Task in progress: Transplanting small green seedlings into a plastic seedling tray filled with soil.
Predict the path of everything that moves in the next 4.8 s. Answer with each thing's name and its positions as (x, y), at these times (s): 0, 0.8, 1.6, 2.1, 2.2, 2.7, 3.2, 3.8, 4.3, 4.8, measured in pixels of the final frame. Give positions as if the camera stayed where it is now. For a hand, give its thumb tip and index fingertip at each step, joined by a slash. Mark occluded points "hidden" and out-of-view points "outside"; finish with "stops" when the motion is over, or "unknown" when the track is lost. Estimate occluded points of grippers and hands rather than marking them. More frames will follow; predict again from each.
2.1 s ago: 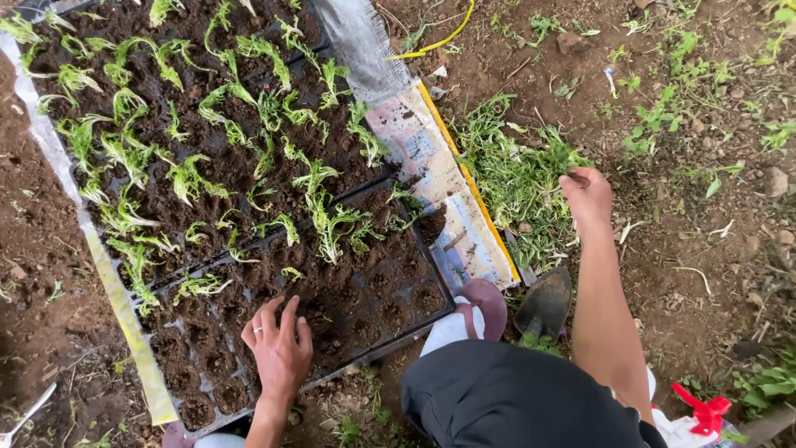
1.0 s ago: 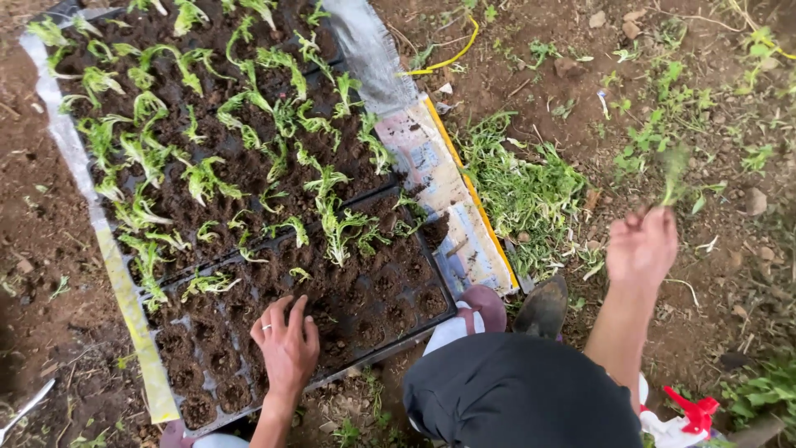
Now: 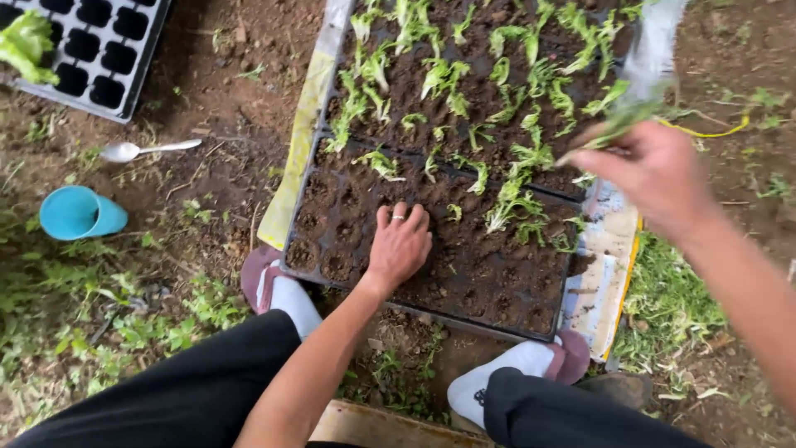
slender curved green seedling: (616, 127) (453, 192) (436, 197) (429, 197) (428, 197) (420, 196) stops
bushy green seedling: hidden hidden hidden hidden hidden hidden hidden hidden (720, 307) (703, 300)
left hand: (431, 235)/(421, 221) (423, 235)/(418, 221) (413, 246)/(418, 231) (414, 248)/(419, 225) (417, 247)/(419, 225) (420, 246)/(423, 222) (433, 245)/(435, 229) (426, 248)/(430, 231) (418, 248)/(421, 231) (419, 248)/(423, 233)
right hand: (571, 156)/(576, 148) (437, 211)/(439, 206) (424, 212)/(433, 210) (423, 210)/(434, 212) (422, 210)/(434, 213) (445, 207)/(451, 201) outside (646, 310)/(663, 309) (658, 314)/(676, 316) (698, 333)/(701, 328)

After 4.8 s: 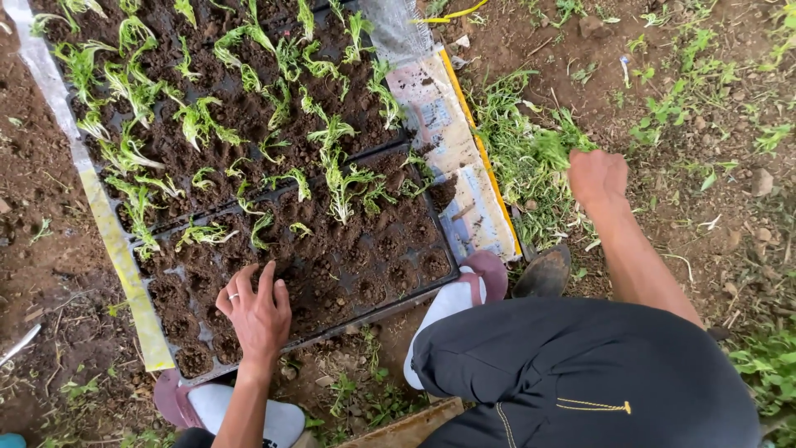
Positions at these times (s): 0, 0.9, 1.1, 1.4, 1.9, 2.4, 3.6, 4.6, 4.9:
bushy green seedling: (560, 147) (607, 129) (603, 92) (405, 53) (234, 221) (226, 233) (233, 244) (228, 242) (235, 237)
left hand: (277, 280)/(271, 264) (271, 279)/(263, 264) (253, 282)/(249, 269) (234, 293)/(229, 282) (246, 281)/(228, 275) (245, 282)/(230, 280) (239, 302)/(226, 286) (248, 297)/(235, 275) (240, 304)/(223, 281)
right hand: (577, 176)/(578, 170) (578, 156)/(582, 155) (568, 123)/(571, 118) (390, 125)/(383, 97) (250, 251)/(265, 234) (240, 257)/(252, 244) (252, 260)/(258, 254) (249, 256)/(240, 249) (308, 219)/(305, 201)

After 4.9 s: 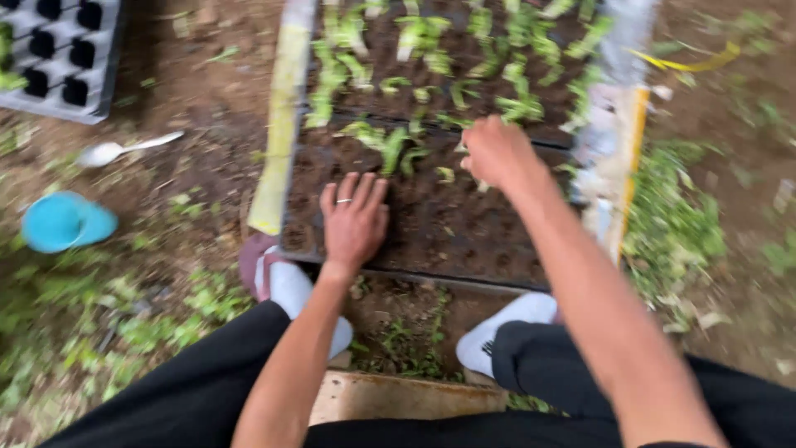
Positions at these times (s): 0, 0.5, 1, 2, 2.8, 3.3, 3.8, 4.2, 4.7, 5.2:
long pale-stemmed green seedling: hidden hidden hidden (701, 229) (749, 190) (641, 117) (502, 24) (364, 136) (358, 144) (356, 151)
left hand: (380, 209)/(382, 182) (376, 192)/(379, 189) (346, 172)/(343, 181) (337, 184)/(333, 190) (342, 178)/(340, 186) (333, 194)/(333, 189) (348, 195)/(342, 185) (348, 193)/(339, 185) (346, 194)/(337, 189) (338, 200)/(328, 179)
right hand: (466, 169)/(473, 152) (772, 196)/(782, 223) (669, 221)/(662, 225) (701, 229)/(708, 233) (752, 195)/(753, 192) unknown

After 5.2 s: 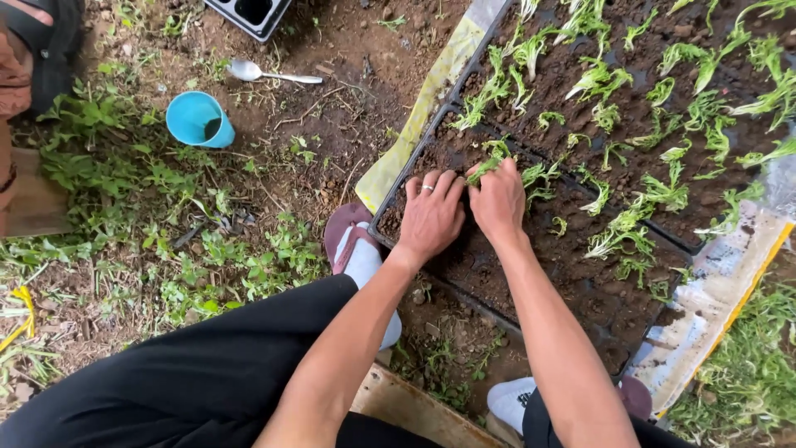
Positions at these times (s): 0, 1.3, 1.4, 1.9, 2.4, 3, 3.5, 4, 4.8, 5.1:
long pale-stemmed green seedling: (486, 165) (460, 157) stops
short pale green seedling: hidden hidden hidden hidden hidden outside (784, 421) outside (696, 190) (493, 177)
left hand: (459, 208)/(459, 185) (466, 219)/(473, 192) (467, 220)/(474, 194) (476, 219)/(483, 214) (481, 226)/(489, 217) (484, 236)/(493, 228) (484, 236)/(491, 229) (481, 228)/(485, 222) (411, 195)/(409, 182) (424, 190)/(424, 168)
right hand: (474, 187)/(473, 180) (530, 178)/(537, 161) (607, 177)/(610, 162) outside (782, 392)/(774, 381) outside (780, 417)/(782, 422) outside (679, 211)/(676, 202) (484, 187)/(483, 177)

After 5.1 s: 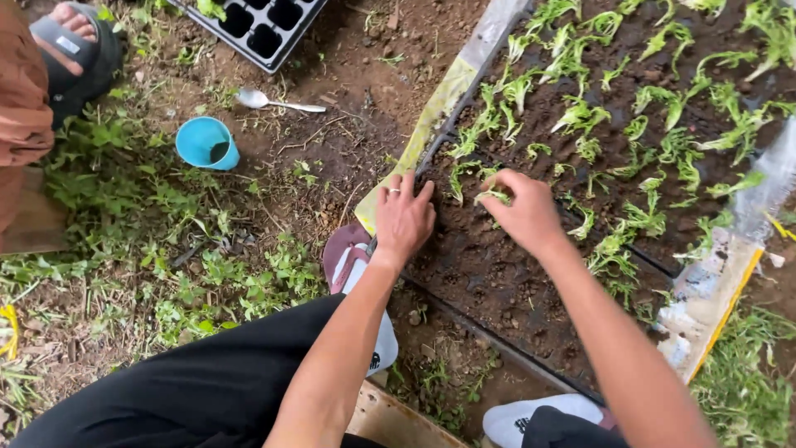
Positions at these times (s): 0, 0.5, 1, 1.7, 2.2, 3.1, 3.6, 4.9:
short pale green seedling: (494, 195) (448, 184) (440, 187) (431, 190) (435, 189) (434, 202) stops
left hand: (427, 208)/(428, 188) (431, 206)/(424, 192) (423, 209)/(419, 193) (432, 225)/(431, 198) (433, 220)/(433, 196) (412, 222)/(413, 217) (444, 211)/(446, 210) (480, 227)/(483, 220)
right hand: (485, 204)/(484, 195) (442, 184)/(443, 179) (436, 181)/(442, 185) (436, 190)/(441, 191) (437, 197)/(435, 180) outside (779, 440)/(773, 433) (756, 442)/(761, 441)

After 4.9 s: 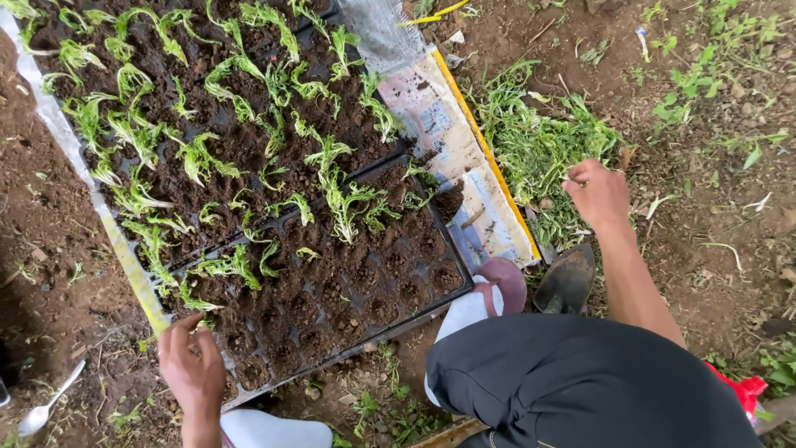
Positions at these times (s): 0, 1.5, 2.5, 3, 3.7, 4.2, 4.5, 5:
tiny yellow-green seedling: (568, 175) (429, 231) (419, 238) stops
left hand: (200, 330)/(201, 320) (421, 263)/(416, 245) (424, 278)/(424, 252) (415, 291)/(415, 264) (394, 315)/(397, 297) (391, 312)/(393, 294) (389, 310)/(391, 292) (376, 298)/(376, 279)
right hand: (565, 183)/(569, 176) (430, 235)/(431, 231) (433, 241)/(422, 235) (506, 213)/(505, 204) (559, 174)/(562, 171) (553, 184)/(562, 180) (555, 180)/(559, 178) (546, 209)/(553, 218)

